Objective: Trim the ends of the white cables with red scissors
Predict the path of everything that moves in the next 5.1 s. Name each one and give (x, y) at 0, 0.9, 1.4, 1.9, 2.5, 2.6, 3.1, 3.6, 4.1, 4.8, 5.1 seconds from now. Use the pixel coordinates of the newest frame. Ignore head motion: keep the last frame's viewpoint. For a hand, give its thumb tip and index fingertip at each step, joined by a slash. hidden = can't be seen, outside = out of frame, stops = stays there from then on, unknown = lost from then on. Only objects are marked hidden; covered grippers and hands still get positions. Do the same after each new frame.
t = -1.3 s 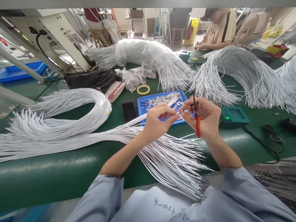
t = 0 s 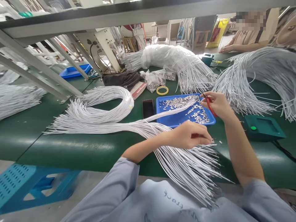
red-handled scissors: (209, 103) (218, 96) (221, 94) (226, 91) (232, 94) (232, 96) (230, 106) (230, 108) (225, 111) stops
white cable: hidden hidden (171, 108) (178, 99) (216, 148) (214, 137) (200, 116) (203, 120) (200, 116) (199, 120) (200, 119)
left hand: (214, 144)/(211, 148) (174, 113)/(171, 109) (172, 111)/(171, 111) (176, 100)/(172, 105) (217, 150)/(217, 153) (214, 141)/(217, 144) (206, 117)/(204, 118) (213, 121)/(208, 117) (206, 119)/(203, 119) (207, 119)/(205, 123) (207, 120)/(205, 123)
right hand: (200, 105)/(199, 98) (210, 95)/(210, 92) (212, 94)/(213, 92) (211, 90)/(219, 87) (217, 92)/(220, 87) (215, 96)/(217, 89) (211, 106)/(214, 98) (209, 108)/(214, 103) (204, 113)/(210, 103) (204, 115)/(209, 105) (203, 116)/(209, 105)

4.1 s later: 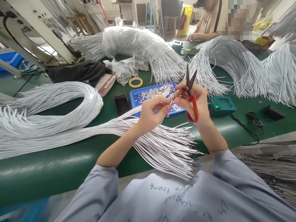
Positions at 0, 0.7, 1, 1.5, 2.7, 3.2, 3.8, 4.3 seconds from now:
red-handled scissors: (190, 96) (190, 98) (189, 98) (189, 96) (174, 104) (182, 100) (191, 105) (190, 104)
white cable: (169, 105) (168, 109) (169, 108) (168, 102) (161, 102) (150, 102) (169, 106) (171, 106)
left hand: (175, 107)/(173, 108) (175, 108)/(175, 111) (175, 108)/(174, 111) (173, 104)/(175, 105) (164, 101)/(171, 104) (153, 100)/(159, 100) (171, 110)/(173, 109) (173, 111)/(176, 110)
right hand: (172, 102)/(176, 90) (171, 104)/(175, 92) (170, 104)/(175, 93) (171, 100)/(174, 90) (166, 108)/(161, 98) (172, 101)/(170, 93) (171, 108)/(175, 98) (171, 107)/(176, 99)

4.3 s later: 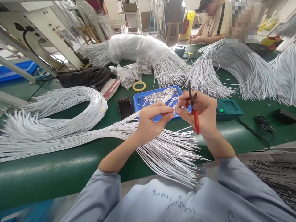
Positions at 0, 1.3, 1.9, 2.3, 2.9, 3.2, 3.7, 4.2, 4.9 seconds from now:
red-handled scissors: (193, 109) (193, 107) (188, 89) (186, 93) (194, 85) (195, 85) (202, 88) (193, 104) (191, 103)
white cable: (173, 111) (170, 113) (177, 119) (198, 146) hidden hidden hidden hidden hidden
white cable: hidden hidden hidden hidden (152, 107) (152, 104) (173, 114) (170, 119) (165, 109)
left hand: (176, 116)/(178, 115) (173, 113)/(175, 118) (178, 120)/(178, 122) (199, 150)/(198, 150) (156, 110)/(153, 107) (154, 104)/(152, 104) (176, 114)/(173, 122) (173, 123)/(178, 124) (169, 110)/(169, 110)
right hand: (173, 112)/(178, 104) (173, 111)/(179, 100) (179, 93)/(177, 86) (182, 92)/(181, 88) (185, 83)/(185, 79) (183, 83)/(185, 78) (188, 80)/(190, 77) (177, 102)/(180, 95) (174, 101)/(178, 93)

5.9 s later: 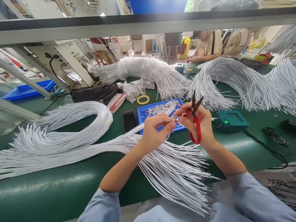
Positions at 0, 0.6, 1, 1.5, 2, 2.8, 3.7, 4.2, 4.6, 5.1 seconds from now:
red-handled scissors: (195, 117) (195, 122) (194, 122) (191, 120) (182, 119) (181, 120) (201, 116) (198, 126) (194, 124) (200, 124)
white cable: (173, 123) (176, 124) (175, 124) (168, 123) (165, 121) (169, 118) (174, 120) (179, 125) (176, 123) (177, 122)
left hand: (177, 124)/(178, 129) (180, 126)/(179, 128) (181, 126)/(179, 126) (175, 120)/(175, 126) (170, 118)/(173, 117) (173, 118)/(176, 120) (177, 124)/(176, 124) (182, 128)/(181, 128) (180, 123)/(176, 126) (182, 125)/(176, 126)
right hand: (176, 120)/(181, 110) (174, 125)/(181, 113) (174, 123)/(181, 113) (177, 116)/(177, 108) (172, 121)/(167, 113) (172, 125)/(168, 113) (184, 117)/(185, 109) (181, 125)/(182, 116) (179, 123)/(182, 114) (183, 120)/(188, 113)

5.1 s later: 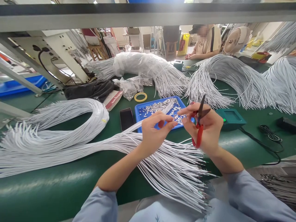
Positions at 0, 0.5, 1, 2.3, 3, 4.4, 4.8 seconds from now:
red-handled scissors: (199, 122) (197, 120) (198, 125) (196, 96) (198, 95) (206, 112) (200, 115)
white cable: hidden hidden hidden hidden (154, 115) (177, 120) (176, 121)
left hand: (180, 124)/(174, 125) (179, 125)/(179, 128) (178, 122)/(173, 126) (156, 116)/(153, 114) (156, 113)/(153, 112) (178, 125)/(180, 124) (180, 125)/(179, 124)
right hand: (181, 118)/(186, 111) (176, 124)/(183, 112) (178, 127)/(182, 117) (187, 95)/(188, 91) (188, 95)/(189, 91) (185, 114)/(189, 105) (179, 121)/(184, 108)

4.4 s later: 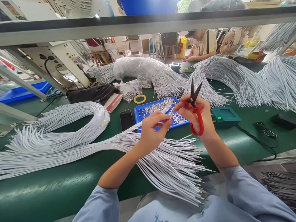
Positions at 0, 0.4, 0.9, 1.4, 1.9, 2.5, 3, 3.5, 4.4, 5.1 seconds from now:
red-handled scissors: (194, 108) (189, 111) (187, 112) (187, 114) (176, 117) (175, 118) (175, 119) (187, 111) (188, 117) (187, 118)
white cable: (170, 117) (169, 118) (168, 120) (167, 123) (161, 115) (162, 116) (163, 117) (152, 117) (171, 119) (168, 116)
left hand: (172, 122)/(173, 121) (173, 121)/(173, 121) (172, 122)/(173, 124) (172, 121)/(174, 126) (161, 117)/(168, 116) (165, 117)/(171, 117) (165, 118)/(172, 120) (155, 114)/(158, 113) (175, 122)/(174, 123) (173, 118)/(167, 118)
right hand: (176, 111)/(180, 102) (171, 117)/(175, 106) (170, 117)/(174, 108) (168, 118)/(173, 107) (165, 121)/(165, 109) (164, 123)/(162, 111) (163, 125)/(162, 112) (172, 109)/(172, 101) (172, 120)/(177, 114) (174, 114)/(177, 111)

